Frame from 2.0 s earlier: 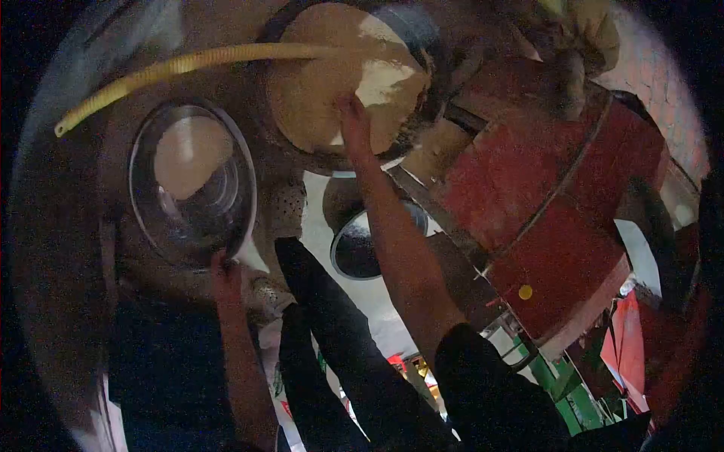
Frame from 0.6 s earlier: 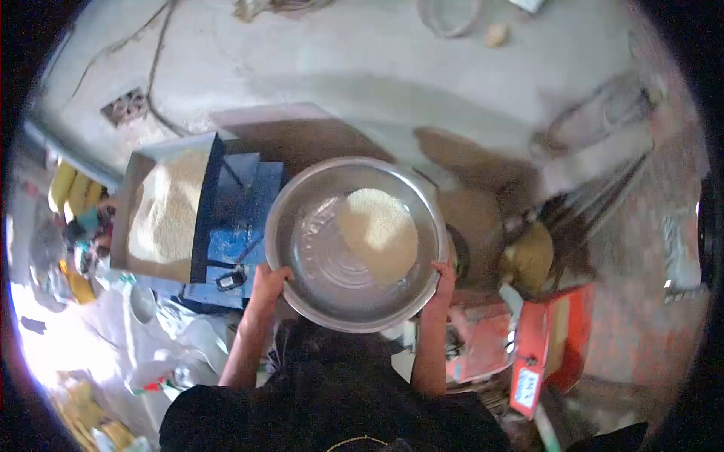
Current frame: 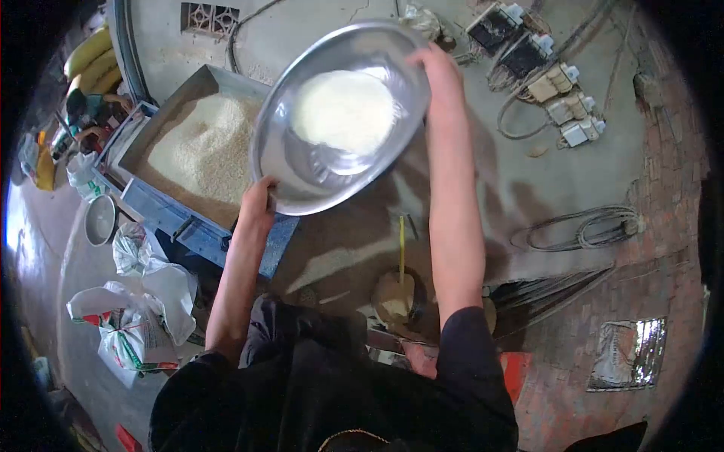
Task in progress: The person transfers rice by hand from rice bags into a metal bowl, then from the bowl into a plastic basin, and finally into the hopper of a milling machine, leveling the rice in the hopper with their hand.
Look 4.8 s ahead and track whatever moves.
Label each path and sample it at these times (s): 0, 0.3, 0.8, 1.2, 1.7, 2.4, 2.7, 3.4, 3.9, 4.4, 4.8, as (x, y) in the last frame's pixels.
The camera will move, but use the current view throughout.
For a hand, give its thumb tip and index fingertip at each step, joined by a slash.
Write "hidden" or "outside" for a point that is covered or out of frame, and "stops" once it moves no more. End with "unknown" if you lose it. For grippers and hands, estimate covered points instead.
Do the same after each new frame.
shiny metal bowl: (340, 119) (247, 85) (238, 54) (333, 106) (376, 210) (465, 254) (495, 274) (529, 349) (530, 363) (530, 360) (529, 355)
left hand: (276, 178)/(279, 176) (274, 155)/(281, 151) (267, 161)/(266, 140) (237, 141)/(236, 136) (355, 183)/(353, 167) (482, 228)/(475, 219) (511, 259)/(511, 249) (534, 345)/(534, 340) (519, 364)/(521, 362) stops
right hand: (412, 56)/(411, 44) outside (156, 34)/(166, 23) (427, 241)/(433, 243) outside (467, 425)/(471, 432) (498, 402)/(489, 404) (495, 404)/(490, 404) (494, 403)/(489, 404) (473, 404)/(470, 409) (484, 383)/(474, 391)

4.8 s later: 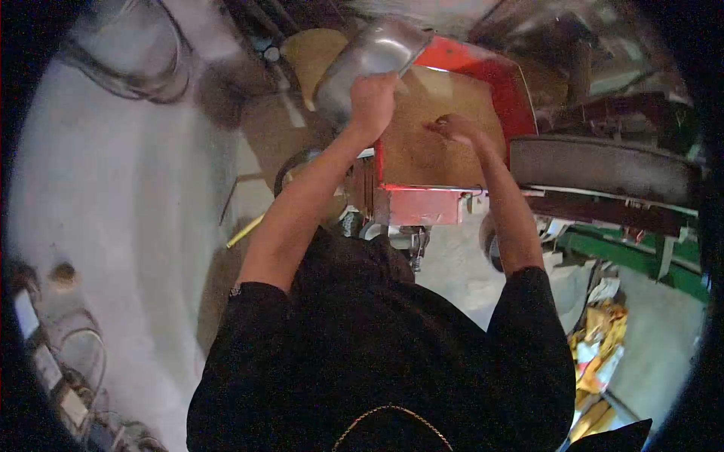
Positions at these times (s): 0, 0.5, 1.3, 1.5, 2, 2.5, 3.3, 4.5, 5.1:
shiny metal bowl: (369, 66) (359, 66) (353, 81) (356, 82) (357, 80) (262, 76) (260, 287) (249, 209) (275, 153)
left hand: (391, 86)/(394, 85) (400, 85)/(403, 78) (411, 89)/(409, 89) (413, 89)/(412, 90) (418, 91)/(415, 90) (249, 96)/(246, 85) (247, 302)/(239, 301) (220, 225)/(211, 217) (229, 169)/(217, 168)
right hand: (427, 132)/(438, 133) (452, 125)/(455, 129) (451, 86)/(453, 80) (462, 78)/(464, 70) (453, 83)/(454, 73) (423, 85)/(417, 77) (420, 143)/(416, 125) (418, 171)/(411, 175) (429, 147)/(428, 147)

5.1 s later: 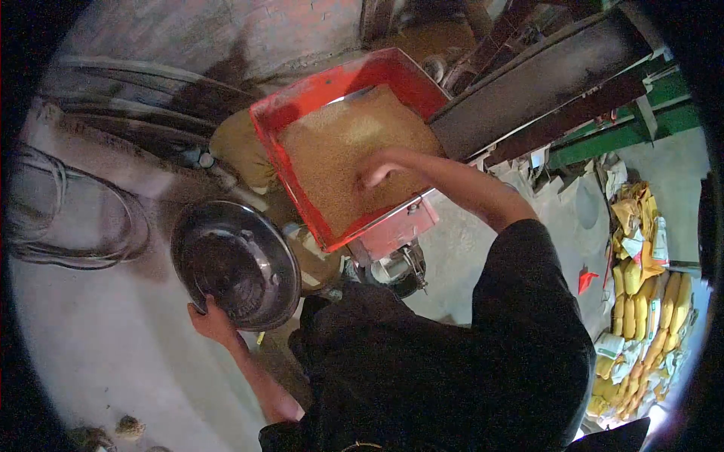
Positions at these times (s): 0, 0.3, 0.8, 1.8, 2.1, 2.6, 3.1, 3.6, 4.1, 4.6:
shiny metal bowl: (235, 266) (242, 256) (259, 273) (380, 406) (494, 389) (434, 377) (410, 340) (411, 289) (401, 268) (405, 268)
left hand: (209, 297)/(200, 300) (211, 292)/(207, 299) (207, 298)/(201, 308) (299, 434)/(244, 436) outside/(392, 439) (413, 365)/(419, 344) (382, 322)/(382, 316) (374, 296)/(372, 297) (373, 283)/(372, 282) (376, 282)/(378, 283)
right hand: (359, 179)/(360, 178) (367, 149)/(375, 149) (368, 154)/(376, 152) (425, 390)/(430, 381) (459, 414)/(457, 394) (442, 414)/(442, 399) (409, 366)/(410, 362) (417, 313)/(432, 310) (429, 300)/(423, 297) (393, 294)/(391, 294)

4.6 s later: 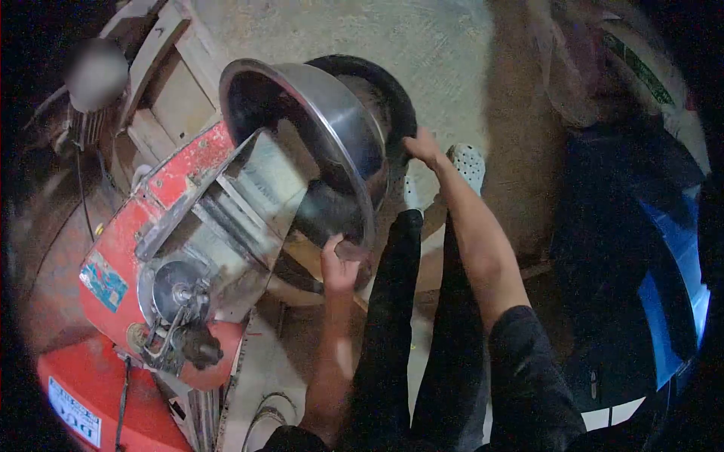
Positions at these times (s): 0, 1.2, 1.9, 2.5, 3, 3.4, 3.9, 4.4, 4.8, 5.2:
shiny metal bowl: (308, 153) (346, 136) hidden hidden hidden hidden hidden hidden hidden hidden
black plastic basin: (371, 111) (516, 303) hidden hidden hidden hidden hidden hidden hidden hidden
left hand: (335, 236)/(340, 226) (369, 237)/(384, 218) unknown
right hand: (406, 141)/(407, 140) (525, 360)/(526, 345) unknown

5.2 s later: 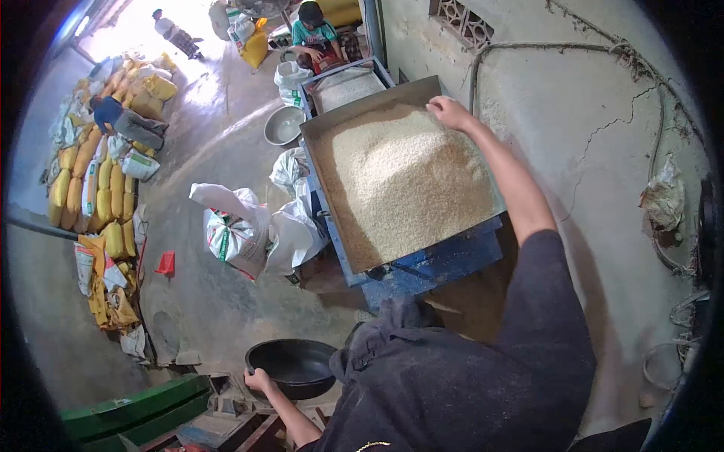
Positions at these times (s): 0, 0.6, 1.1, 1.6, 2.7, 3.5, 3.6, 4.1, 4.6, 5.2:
black plastic basin: (293, 368) (276, 328) (277, 301) (258, 252) (286, 235) (284, 241) (283, 240) (285, 226) (294, 247) (285, 255)
left hand: (256, 372)/(248, 366) (249, 349)/(231, 339) (241, 321)/(225, 305) (230, 261)/(221, 242) (263, 229)/(261, 210) (255, 240)/(251, 220) (252, 242)/(248, 222) (249, 229)/(242, 208) (256, 249)/(246, 228) (247, 252)/(238, 230)
right hand: (426, 107)/(435, 111) (410, 93)/(425, 92) (392, 127)/(411, 135) (368, 126)/(396, 125) (336, 168)/(332, 166) (346, 166)/(352, 170) (355, 166)/(362, 170) (369, 190)/(373, 189) (353, 190)/(358, 192) (353, 225)/(354, 217)

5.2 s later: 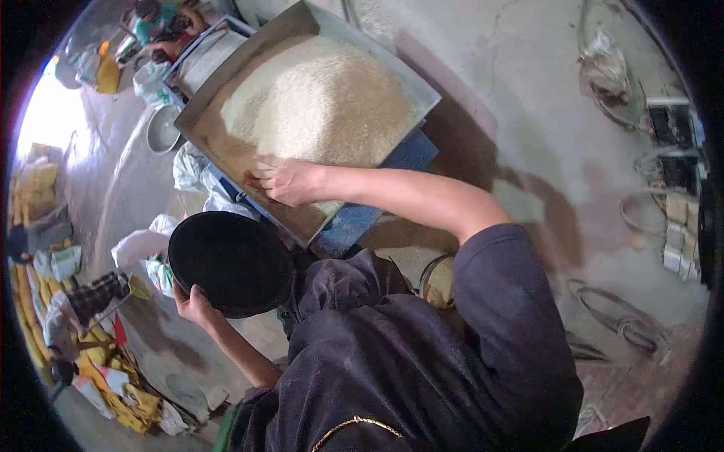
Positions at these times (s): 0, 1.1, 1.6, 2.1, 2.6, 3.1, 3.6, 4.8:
shiny metal bowl: hidden (371, 302) (371, 302) (371, 302) (371, 302) (375, 291) (362, 289) (349, 281)
black plastic basin: (232, 263) (162, 252) (137, 340) (426, 318) (381, 325) (359, 314) (365, 315) (386, 321)
left hand: (197, 286)/(177, 271) (129, 263)/(111, 238) (100, 330)/(64, 324) (389, 447)/(416, 451) (394, 322)/(406, 309) (365, 286)/(361, 275) (348, 286)/(348, 281) (320, 287)/(318, 285)
right hand: (280, 196)/(275, 187) (280, 202)/(305, 178) (295, 273)/(319, 245) (412, 350)/(412, 329) (344, 343)/(340, 337) (337, 333)/(338, 330) (346, 336)/(346, 334) (364, 336)/(354, 326)

